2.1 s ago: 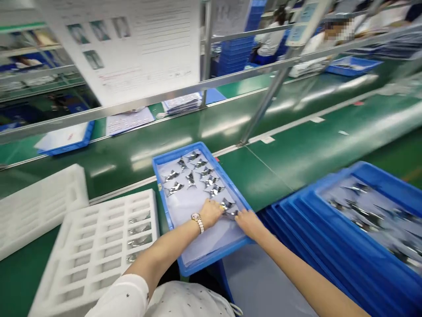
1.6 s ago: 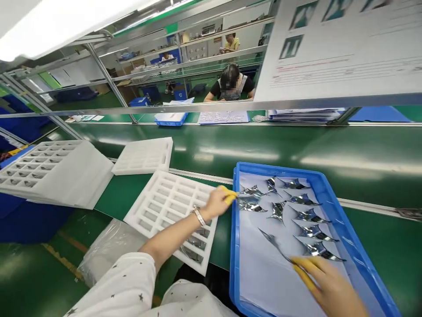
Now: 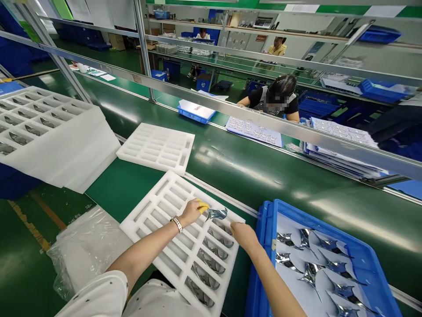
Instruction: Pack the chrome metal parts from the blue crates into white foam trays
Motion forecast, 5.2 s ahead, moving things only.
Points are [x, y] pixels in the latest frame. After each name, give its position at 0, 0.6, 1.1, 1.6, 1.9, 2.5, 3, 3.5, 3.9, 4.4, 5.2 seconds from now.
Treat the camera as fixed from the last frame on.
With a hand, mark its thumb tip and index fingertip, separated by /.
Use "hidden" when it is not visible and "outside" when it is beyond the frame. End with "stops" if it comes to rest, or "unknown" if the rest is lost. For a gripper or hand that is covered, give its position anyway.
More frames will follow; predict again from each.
chrome metal part: [217, 214] [226, 214] [223, 217] [221, 220] [222, 220] stops
chrome metal part: [311, 274] [311, 274] [311, 274] [311, 274] [309, 272] [306, 268] [304, 266] [352, 306] outside outside outside
left hand: [206, 207]/[210, 207] [211, 211]/[216, 205] [208, 214]/[214, 208] [206, 214]/[212, 209] [238, 226]/[240, 223] [275, 253]/[275, 253] [276, 251]/[273, 254] [273, 249]/[273, 252] [272, 251]/[269, 246] stops
right hand: [238, 228]/[232, 227] [242, 222]/[236, 224] [236, 223]/[230, 224] [229, 226]/[228, 226] [299, 267]/[290, 257] [326, 273]/[312, 265] [318, 266]/[306, 263] outside outside outside outside

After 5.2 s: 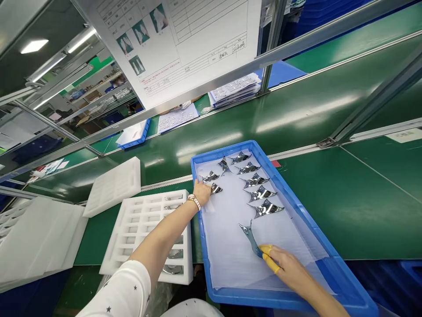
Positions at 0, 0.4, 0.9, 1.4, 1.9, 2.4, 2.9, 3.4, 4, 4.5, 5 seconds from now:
chrome metal part: [251, 239] [248, 236] [256, 228] [144, 255] [149, 265] [148, 266] [145, 265] stops
chrome metal part: [216, 188] [217, 187] [207, 180] [131, 223] [130, 240] [139, 241] [136, 244] [142, 255] [145, 250] stops
left hand: [208, 193]/[207, 192] [208, 191]/[208, 188] [202, 178]/[201, 178] [124, 225]/[127, 227] [125, 249]/[128, 248] [135, 248]/[138, 246] [132, 251]/[137, 249] [139, 250]/[141, 258] [132, 253]/[135, 238] [138, 252]/[143, 241] [144, 251]/[144, 239]
right hand: [264, 254]/[258, 258] [264, 253]/[255, 255] [267, 250]/[263, 245] [156, 258]/[154, 262] [162, 264]/[161, 271] [155, 268]/[156, 272] unknown

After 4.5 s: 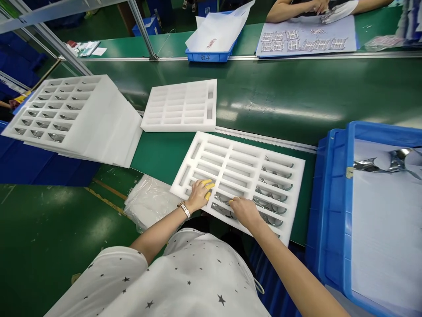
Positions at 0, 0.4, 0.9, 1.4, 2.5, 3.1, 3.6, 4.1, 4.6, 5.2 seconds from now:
chrome metal part: outside outside outside outside outside [421, 261] [232, 188] [231, 188] [231, 188] [235, 189]
chrome metal part: outside outside outside outside outside [364, 172] [215, 165] [220, 174] [223, 176] [242, 178]
left hand: [208, 193]/[215, 185] [216, 195]/[215, 184] [219, 194]/[215, 181] [215, 190]/[213, 181] outside [375, 175]/[366, 170] [210, 170]/[208, 171] [208, 176]/[209, 175] [207, 178]/[211, 177] [229, 171]/[233, 173]

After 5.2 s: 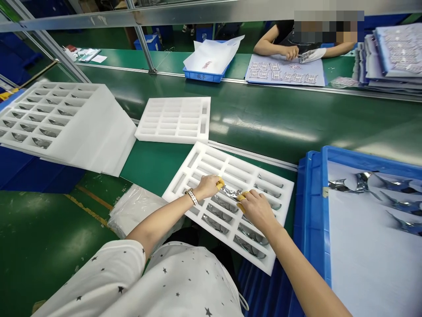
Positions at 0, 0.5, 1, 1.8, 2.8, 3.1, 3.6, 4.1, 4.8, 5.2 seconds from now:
chrome metal part: [407, 225] [407, 225] [407, 225] [407, 225] [407, 225] [411, 222] [380, 212] outside [229, 181] [234, 185]
chrome metal part: [340, 186] [340, 186] [340, 186] [340, 186] [340, 186] [340, 186] [339, 182] [403, 173] [213, 155] [208, 169]
left hand: [219, 185]/[223, 187] [212, 183]/[216, 181] [211, 185]/[217, 182] [219, 188]/[216, 182] [216, 177]/[218, 174] [316, 185]/[315, 183] [337, 181]/[328, 179] [397, 176]/[376, 167] [212, 163]/[205, 162] [203, 174]/[199, 175]
right hand: [243, 200]/[241, 203] [239, 201]/[236, 202] [240, 200]/[237, 202] [244, 199]/[241, 202] [360, 229]/[345, 220] outside outside outside [249, 188]/[243, 191] [253, 188]/[246, 193]

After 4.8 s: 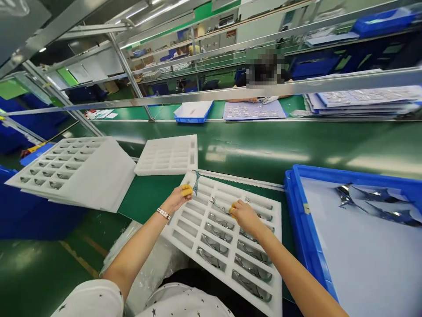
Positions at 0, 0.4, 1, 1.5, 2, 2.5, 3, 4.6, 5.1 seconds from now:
chrome metal part: [220, 208] [225, 211] [221, 211] [224, 216] stops
chrome metal part: [196, 183] [195, 196] [205, 200] [224, 203] [227, 200] [223, 202] [225, 208] stops
chrome metal part: [394, 217] [394, 217] [394, 217] [394, 217] [394, 217] [394, 217] [394, 217] [326, 202] [226, 197]
left hand: [194, 190]/[190, 189] [191, 202]/[189, 203] [195, 205]/[195, 205] [213, 200]/[215, 203] [208, 205]/[211, 195] [207, 206]/[212, 198] [206, 204]/[211, 197] [202, 210]/[206, 200] [207, 211]/[210, 203]
right hand: [237, 213]/[233, 217] [241, 213]/[238, 219] [236, 214]/[234, 221] [237, 205]/[234, 207] [246, 205]/[241, 209] [241, 204]/[237, 209] [238, 206]/[236, 209] [342, 225]/[334, 220] [239, 197]/[238, 204]

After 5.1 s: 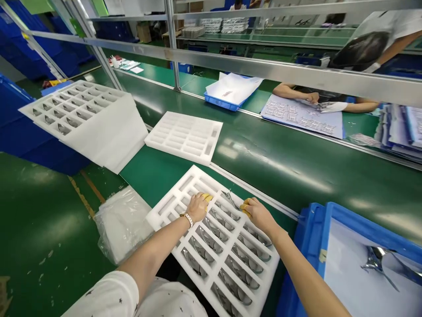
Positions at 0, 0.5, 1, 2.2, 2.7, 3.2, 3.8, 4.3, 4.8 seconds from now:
chrome metal part: [410, 273] [410, 273] [410, 273] outside outside [416, 293] [172, 221] [169, 230] [166, 227]
chrome metal part: [375, 260] [375, 260] [375, 260] [386, 254] [402, 265] [268, 184] [160, 193] [175, 193] [176, 198]
left hand: [206, 205]/[212, 198] [207, 206]/[214, 200] [206, 206]/[213, 200] [400, 281]/[388, 278] outside [259, 194]/[253, 187] [146, 199]/[147, 198] [158, 199]/[161, 198] [160, 203]/[163, 201]
right hand: [246, 206]/[242, 211] [252, 208]/[247, 212] [246, 208]/[243, 211] outside outside [355, 299]/[349, 285] [185, 233]/[182, 239] [186, 241]/[179, 247] [178, 241]/[175, 243]

